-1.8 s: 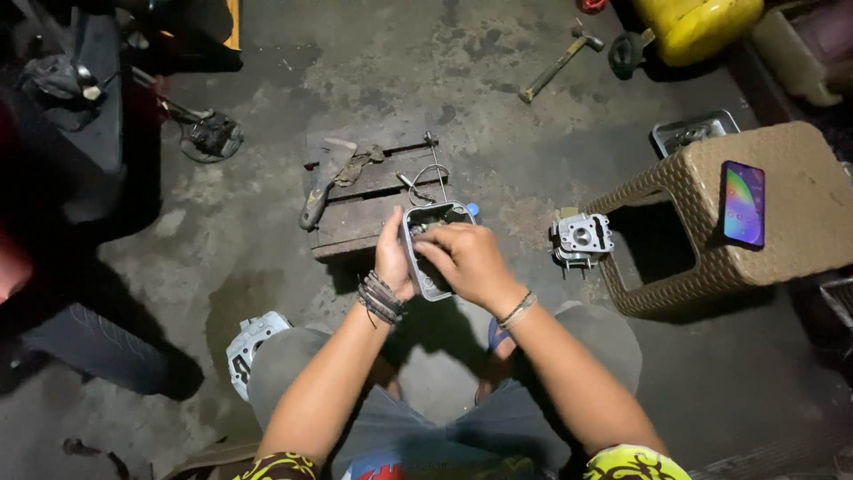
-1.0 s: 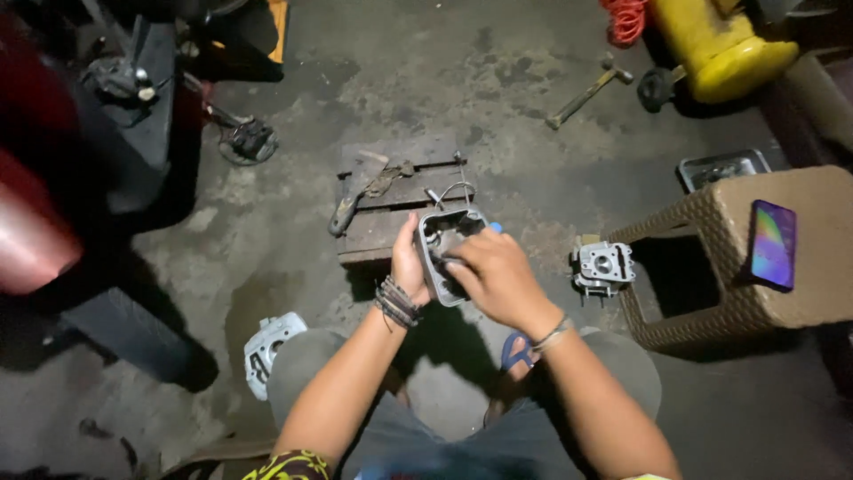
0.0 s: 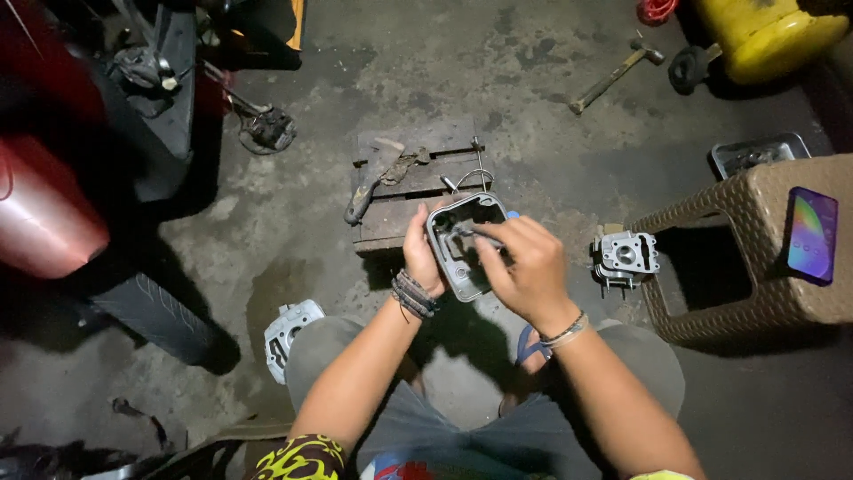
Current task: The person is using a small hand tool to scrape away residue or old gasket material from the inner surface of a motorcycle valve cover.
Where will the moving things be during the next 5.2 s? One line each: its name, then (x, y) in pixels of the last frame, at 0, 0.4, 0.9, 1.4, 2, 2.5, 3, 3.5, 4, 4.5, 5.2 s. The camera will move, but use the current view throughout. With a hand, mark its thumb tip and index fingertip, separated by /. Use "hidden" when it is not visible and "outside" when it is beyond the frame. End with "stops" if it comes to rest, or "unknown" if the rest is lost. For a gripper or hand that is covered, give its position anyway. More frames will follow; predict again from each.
small dark scraping tool: (485, 239) (482, 237) (481, 248) (488, 249) (478, 241) (466, 257) (454, 265) (475, 256) (498, 242) (463, 254) (474, 231)
left hand: (421, 197)/(448, 195) (424, 205)/(458, 194) (413, 204)/(442, 203) (412, 198)/(442, 196) (406, 196)/(444, 197) (397, 204)/(423, 194) (410, 207)/(441, 191) (402, 209)/(432, 194) (406, 208)/(436, 193) (423, 203)/(454, 213) (419, 202)/(454, 214)
right hand: (479, 240)/(475, 231) (486, 234)/(475, 239) (478, 251)/(475, 262) (488, 241)/(481, 248) (465, 244)/(479, 242) (463, 264)/(482, 265) (453, 268)/(467, 277) (473, 253)/(477, 264) (494, 240)/(492, 244) (470, 255)/(474, 258) (482, 248)/(478, 232)

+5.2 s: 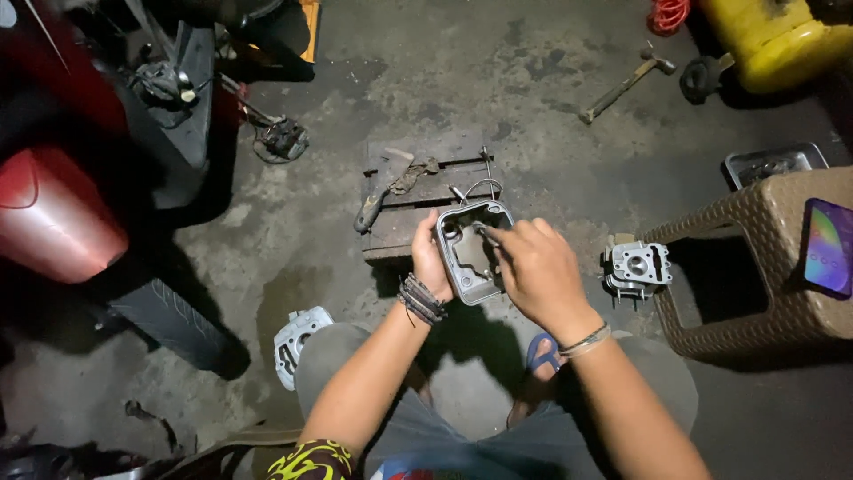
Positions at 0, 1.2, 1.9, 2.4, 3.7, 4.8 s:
small dark scraping tool: (488, 237) (488, 244) (490, 249) (490, 248) (484, 255) (474, 267)
left hand: (433, 208)/(468, 220) (427, 210)/(458, 213) (428, 208)/(458, 211) (422, 205)/(456, 209) (420, 210)/(451, 209) (417, 204)/(451, 214)
right hand: (496, 254)/(492, 239) (493, 262)/(486, 244) (489, 251)/(487, 245) (488, 249)/(485, 245) (483, 261)/(482, 255) (469, 270)/(471, 263)

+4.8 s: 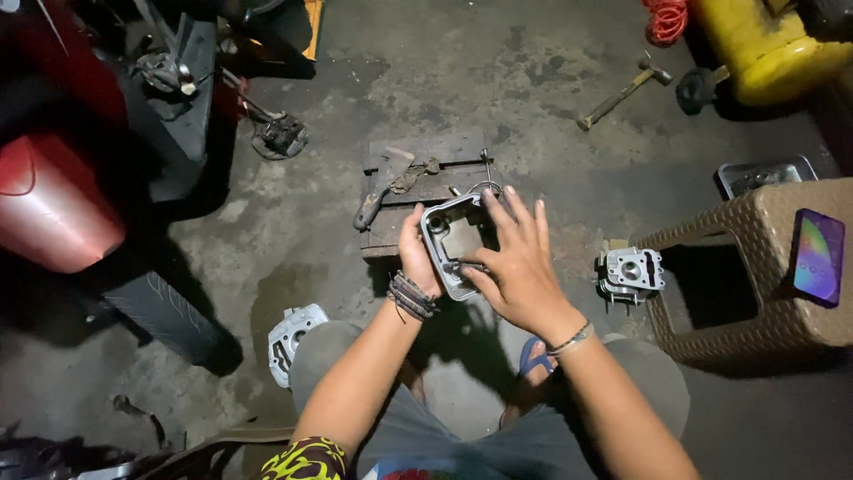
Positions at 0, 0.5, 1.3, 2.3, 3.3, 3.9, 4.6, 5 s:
silver metal valve cover: (462, 245) (463, 250) (466, 243) (457, 238) (477, 251) (474, 252) (485, 273) (470, 248)
small dark scraping tool: (471, 265) (458, 268) (467, 272) (494, 251) (464, 268) (476, 280) (472, 272) (492, 242)
left hand: (413, 202)/(447, 212) (421, 210)/(455, 215) (411, 205)/(435, 199) (398, 213)/(431, 183) (433, 205)/(462, 204) (431, 206)/(463, 220) (449, 226)/(477, 236) (424, 212)/(453, 211)
right hand: (465, 268)/(467, 261) (458, 272)/(456, 260) (462, 281)/(470, 279) (490, 255)/(484, 258) (467, 273)/(461, 264) (474, 290)/(480, 290) (469, 280)/(469, 273) (487, 252)/(479, 227)

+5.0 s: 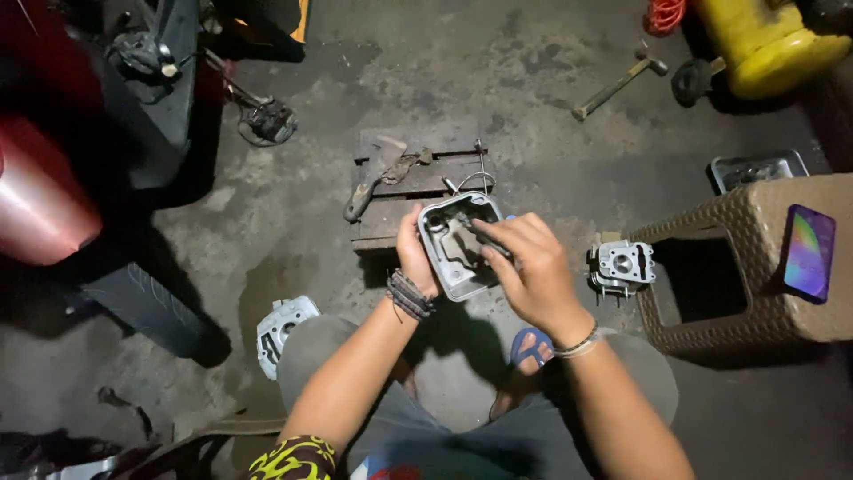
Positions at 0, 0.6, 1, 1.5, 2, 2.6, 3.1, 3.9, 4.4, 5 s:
silver metal valve cover: (464, 245) (467, 257) (466, 256) (464, 251) (473, 261) (476, 265) (470, 264) (469, 255) (461, 255) (465, 248)
small dark scraping tool: (488, 240) (467, 257) (458, 270) hidden hidden hidden (476, 262) (491, 236) (487, 242) (495, 236)
left hand: (418, 207)/(447, 207) (425, 207)/(460, 218) (423, 213)/(453, 217) (421, 215)/(448, 219) (431, 217)/(458, 225) (439, 220)/(465, 227) (432, 215)/(462, 222) (426, 211)/(460, 216) (415, 201)/(447, 207) (424, 203)/(461, 211)
right hand: (483, 250)/(475, 225) (464, 264)/(458, 246) (458, 280)/(459, 275) (449, 272)/(456, 263) (453, 275)/(459, 269) (460, 263)/(463, 254) (478, 264)/(475, 264) (490, 244)/(488, 229) (489, 247)/(486, 237) (494, 243)/(491, 230)

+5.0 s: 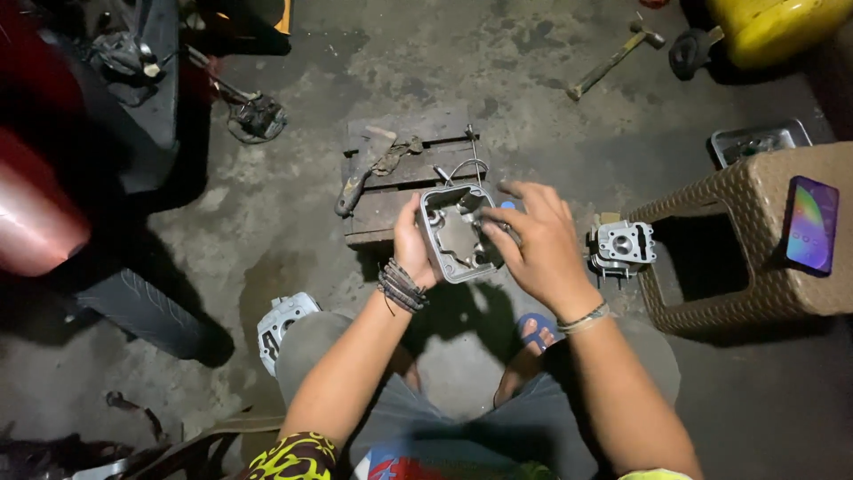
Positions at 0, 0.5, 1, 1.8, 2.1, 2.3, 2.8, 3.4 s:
silver metal valve cover: (460, 235) (463, 244) (465, 241) (464, 233) (470, 245) (470, 241) (471, 250) (471, 250)
small dark scraping tool: (488, 221) (491, 214) (482, 230) (489, 232) (476, 225) (476, 222) (483, 222) (465, 231)
left hand: (416, 190)/(455, 197) (416, 202)/(454, 207) (417, 202)/(452, 205) (418, 190)/(456, 196) (428, 200)/(464, 208) (425, 200)/(460, 208) (428, 204)/(461, 209) (432, 199)/(468, 210)
right hand: (487, 228)/(483, 215) (487, 213)/(479, 212) (477, 237)/(483, 232) (484, 235)/(497, 233) (471, 234)/(484, 226) (472, 229)/(485, 221) (471, 229)/(491, 224) (464, 240)/(482, 235)

